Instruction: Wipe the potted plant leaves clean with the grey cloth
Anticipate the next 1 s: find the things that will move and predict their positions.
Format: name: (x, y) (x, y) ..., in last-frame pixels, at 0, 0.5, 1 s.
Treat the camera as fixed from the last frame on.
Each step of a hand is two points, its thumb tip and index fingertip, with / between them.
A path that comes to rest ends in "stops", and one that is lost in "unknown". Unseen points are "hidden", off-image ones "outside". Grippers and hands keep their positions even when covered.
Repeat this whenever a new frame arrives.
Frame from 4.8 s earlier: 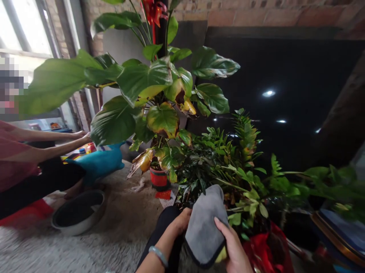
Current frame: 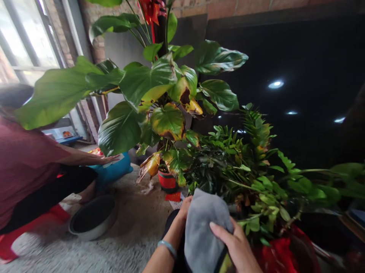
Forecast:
grey cloth with yellow underside: (206, 229) (197, 228) (197, 212)
right hand: (218, 214)/(218, 210) (206, 212)/(206, 206) (199, 202)/(199, 199)

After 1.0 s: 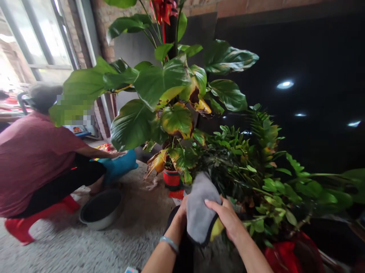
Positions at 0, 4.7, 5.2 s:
grey cloth with yellow underside: (202, 209) (227, 176) (249, 187)
left hand: (200, 197)/(199, 197) (208, 198)/(206, 199) (206, 199)/(203, 200)
right hand: (205, 200)/(204, 197) (232, 179)/(230, 175) (253, 185)/(255, 184)

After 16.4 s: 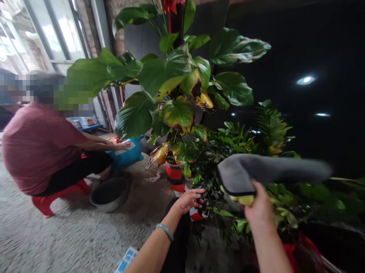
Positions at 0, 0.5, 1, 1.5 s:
grey cloth with yellow underside: (257, 171) (222, 210) (222, 224) (216, 220)
left hand: (202, 197)/(204, 192) (204, 195)/(204, 191) (215, 205)/(220, 207) (217, 207)/(216, 208)
right hand: (249, 178)/(247, 180) (224, 214)/(221, 210) (231, 210)/(228, 206) (220, 219)/(217, 211)

